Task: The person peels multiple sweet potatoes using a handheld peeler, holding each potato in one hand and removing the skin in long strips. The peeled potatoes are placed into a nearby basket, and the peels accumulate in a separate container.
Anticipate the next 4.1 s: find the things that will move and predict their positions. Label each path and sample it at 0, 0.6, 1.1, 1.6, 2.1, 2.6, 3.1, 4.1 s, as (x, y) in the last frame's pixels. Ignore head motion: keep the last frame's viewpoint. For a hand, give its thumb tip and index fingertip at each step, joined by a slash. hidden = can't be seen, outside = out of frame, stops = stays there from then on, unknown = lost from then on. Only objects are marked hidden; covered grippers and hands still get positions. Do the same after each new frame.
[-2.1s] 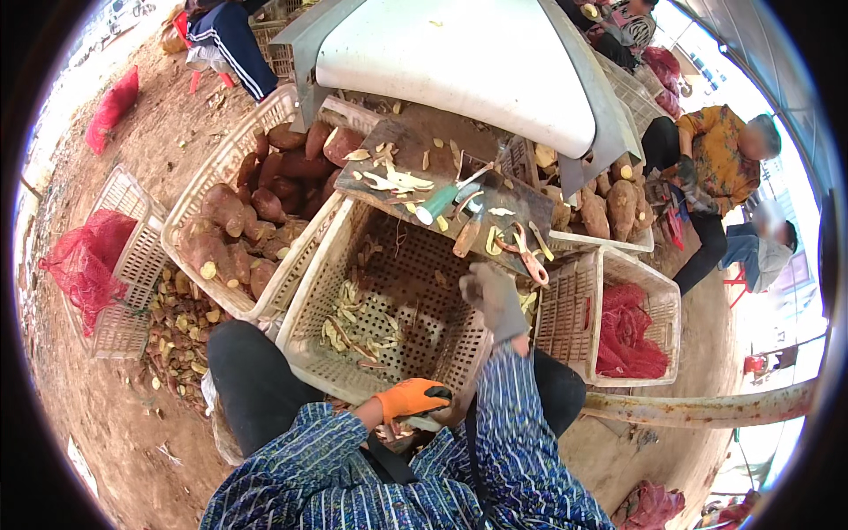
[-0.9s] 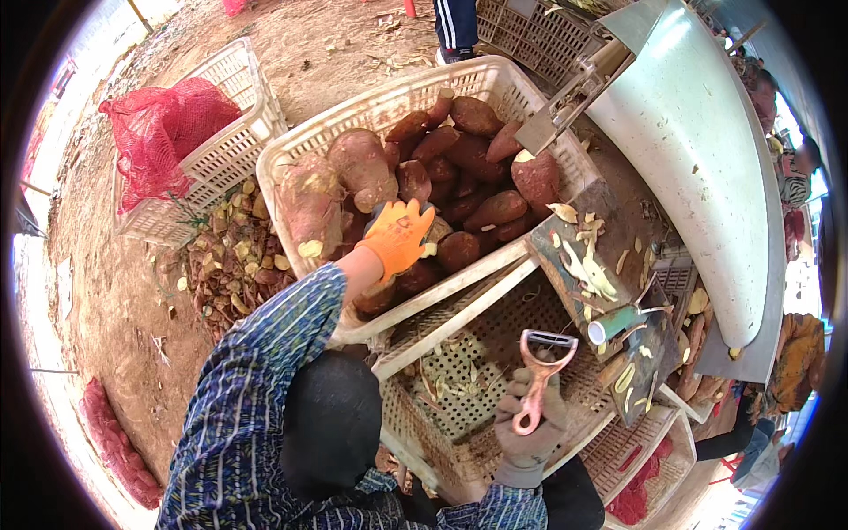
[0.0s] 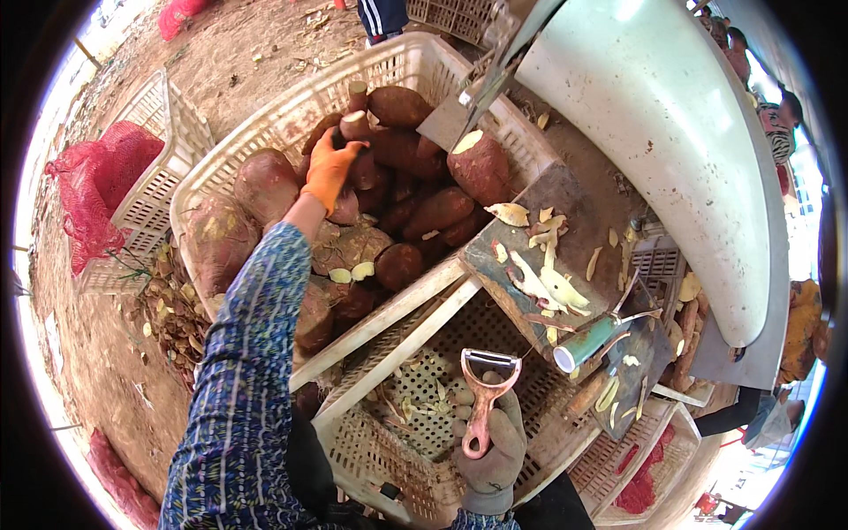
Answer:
pink handheld peeler: (484, 395) (376, 369) (390, 483) (464, 454) (490, 416) (405, 481) (406, 486) (417, 479)
slender sweet potato: (359, 152) (350, 237) (412, 338) (449, 367) (443, 392) (432, 384) (433, 369) (429, 368)
left hand: (362, 142)/(352, 129) (288, 194)/(331, 170) (375, 291)/(428, 287) (438, 343)/(464, 309) (427, 347)/(456, 326) (418, 350)/(463, 322) (400, 307)/(467, 306) (392, 306)/(436, 299)
right hand: (502, 417)/(494, 381) (365, 392)/(376, 347) (399, 504)/(412, 487) (468, 474)/(480, 448) (486, 449)/(512, 410) (414, 498)/(436, 486) (415, 507)/(434, 487) (419, 496)/(439, 472)

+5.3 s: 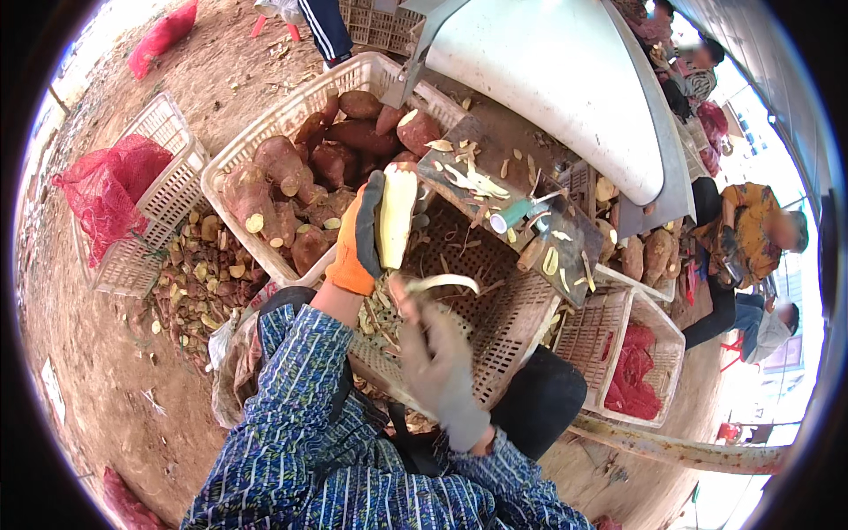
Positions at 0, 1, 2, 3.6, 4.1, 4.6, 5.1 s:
pink handheld peeler: (403, 297) (404, 299) (504, 210) (400, 276) (410, 279) (425, 256) (388, 297)
slender sweet potato: (396, 216) (401, 224) (443, 236) (403, 208) (403, 204) (419, 215) (401, 205)
left hand: (373, 177)/(405, 171) (380, 191)/(418, 178) (431, 218)/(452, 223) (382, 190)/(402, 187) (377, 189)/(400, 179) (395, 196)/(415, 194) (373, 182)/(407, 180)
right hand: (415, 314)/(418, 285) (413, 319)/(412, 297) (477, 243)/(488, 220) (401, 303)/(416, 269) (402, 310)/(421, 274) (421, 284)/(436, 256) (389, 322)/(405, 287)

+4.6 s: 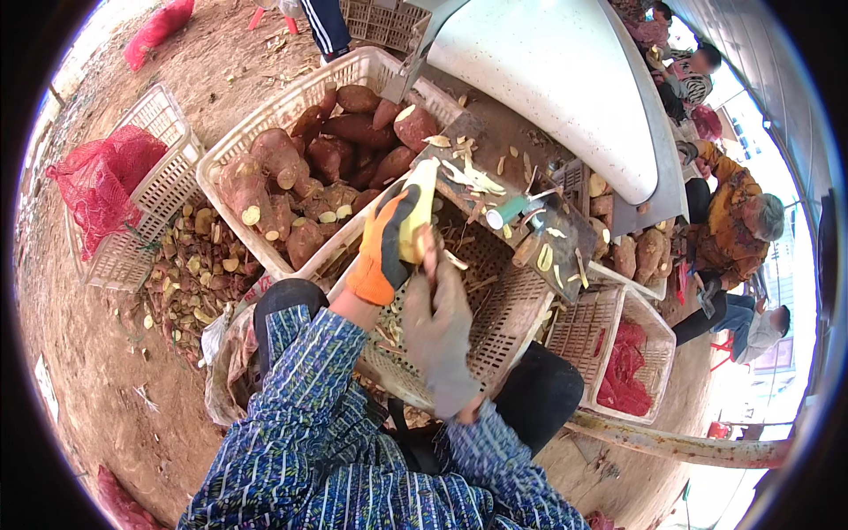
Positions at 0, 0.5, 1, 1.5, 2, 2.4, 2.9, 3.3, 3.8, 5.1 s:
pink handheld peeler: (428, 250) (391, 291) (428, 251) (475, 242) (540, 174) (486, 207) (418, 194) (400, 277) (443, 249) (469, 218)
slender sweet potato: (417, 209) (399, 199) (400, 199) (463, 242) (604, 44) stops
large thick sweet potato: (416, 127) (416, 127) (416, 127) (416, 127) (416, 127) (416, 127) (336, 155) (381, 176) (400, 210) (419, 236)
left hand: (400, 189)/(420, 188) (379, 175)/(412, 174) (373, 178)/(416, 170) (453, 240)/(446, 211) (399, 164)/(382, 149) (400, 180)/(383, 149) (317, 133)/(330, 128) (355, 145)/(374, 135) (361, 185)/(390, 173) (396, 211)/(415, 202)
right hand: (424, 278)/(439, 250) (392, 316)/(407, 280) (410, 287)/(425, 253) (468, 261)/(458, 241) (556, 162)/(533, 151) (489, 200)/(482, 194) (414, 208)/(424, 178) (408, 286)/(427, 242) (444, 280)/(461, 243) (464, 253)/(483, 224)

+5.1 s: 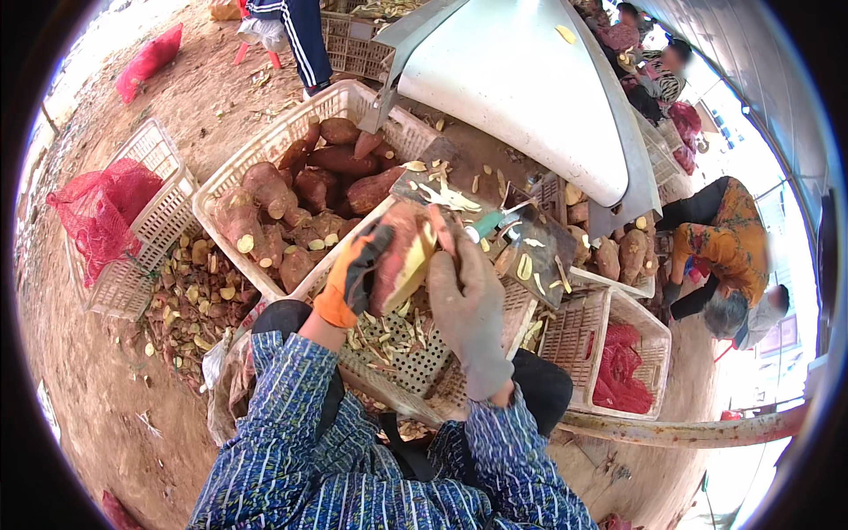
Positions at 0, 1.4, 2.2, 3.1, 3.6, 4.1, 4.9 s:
pink handheld peeler: (441, 232) (425, 236) (426, 252) (390, 313) (405, 305) (418, 266) (443, 256)
large thick sweet potato: (401, 254) (391, 255) (398, 260) (383, 242) (377, 236) (391, 253) (393, 248)
left hand: (377, 232)/(395, 223) (359, 221)/(383, 213) (363, 225)/(383, 215) (351, 214)/(377, 204) (346, 210)/(370, 203) (366, 224)/(393, 218) (370, 217)/(386, 211)
right hand: (439, 264)/(456, 237) (429, 263)/(442, 233) (421, 288)/(432, 255) (397, 330)/(405, 296) (409, 322)/(415, 293) (418, 293)/(427, 260) (423, 297)/(425, 265)

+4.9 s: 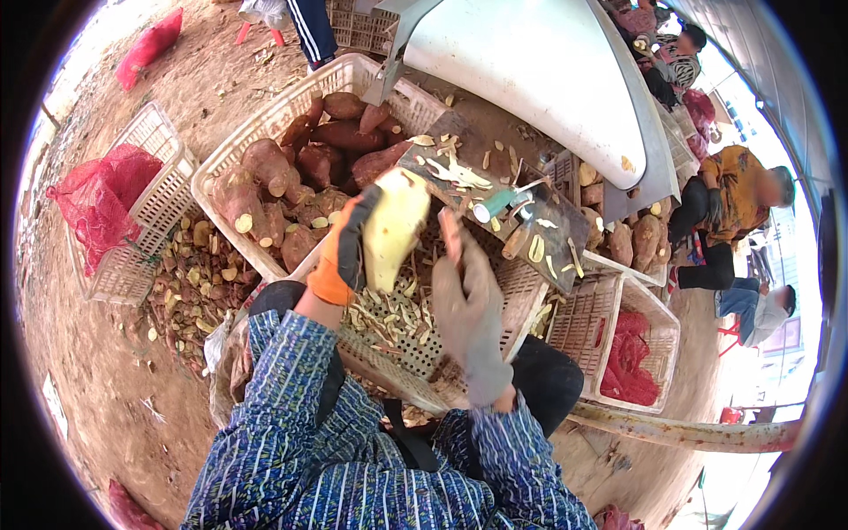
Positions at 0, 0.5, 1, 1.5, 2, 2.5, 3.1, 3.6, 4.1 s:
pink handheld peeler: (450, 236) (394, 288) (397, 295) (454, 224) (403, 288) (430, 245) (429, 266) (444, 240) (433, 242)
large thick sweet potato: (395, 227) (390, 222) (374, 207) (407, 234) (389, 220) (404, 236) (396, 224) (397, 229) (400, 233)
left hand: (373, 194)/(390, 188) (361, 190)/(382, 186) (344, 179)/(376, 168) (370, 203)/(387, 194) (363, 199)/(385, 190) (389, 205)/(403, 201) (370, 194)/(392, 187) (384, 197)/(397, 187) (370, 193)/(393, 186)
right hand: (428, 279)/(431, 245) (400, 310)/(418, 271) (404, 313)/(417, 274) (435, 259)/(445, 227) (421, 287)/(423, 256) (431, 273)/(442, 240) (425, 294)/(436, 260) (444, 269)/(450, 235) (427, 278)/(432, 244)

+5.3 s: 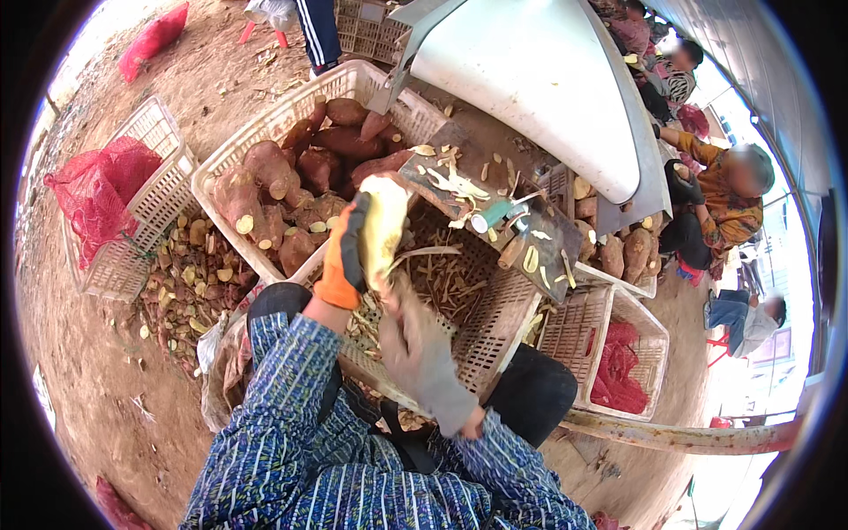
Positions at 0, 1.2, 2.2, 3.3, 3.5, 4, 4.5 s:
pink handheld peeler: (388, 294) (399, 286) (443, 232) (397, 294) (375, 308) (434, 288) (466, 230)
large thick sweet potato: (382, 231) (389, 236) (398, 243) (365, 224) (362, 228) (390, 220) (414, 235)
left hand: (359, 199)/(380, 195) (366, 207)/(381, 200) (364, 209)/(383, 201) (331, 191)/(360, 182) (326, 195)/(353, 184) (349, 201)/(375, 188) (390, 220)/(419, 215)
right hand: (399, 305)/(409, 270) (403, 301)/(415, 267) (425, 269)/(434, 245) (398, 319)/(403, 283) (382, 323)/(388, 296) (419, 302)/(417, 275) (445, 254)/(469, 223)

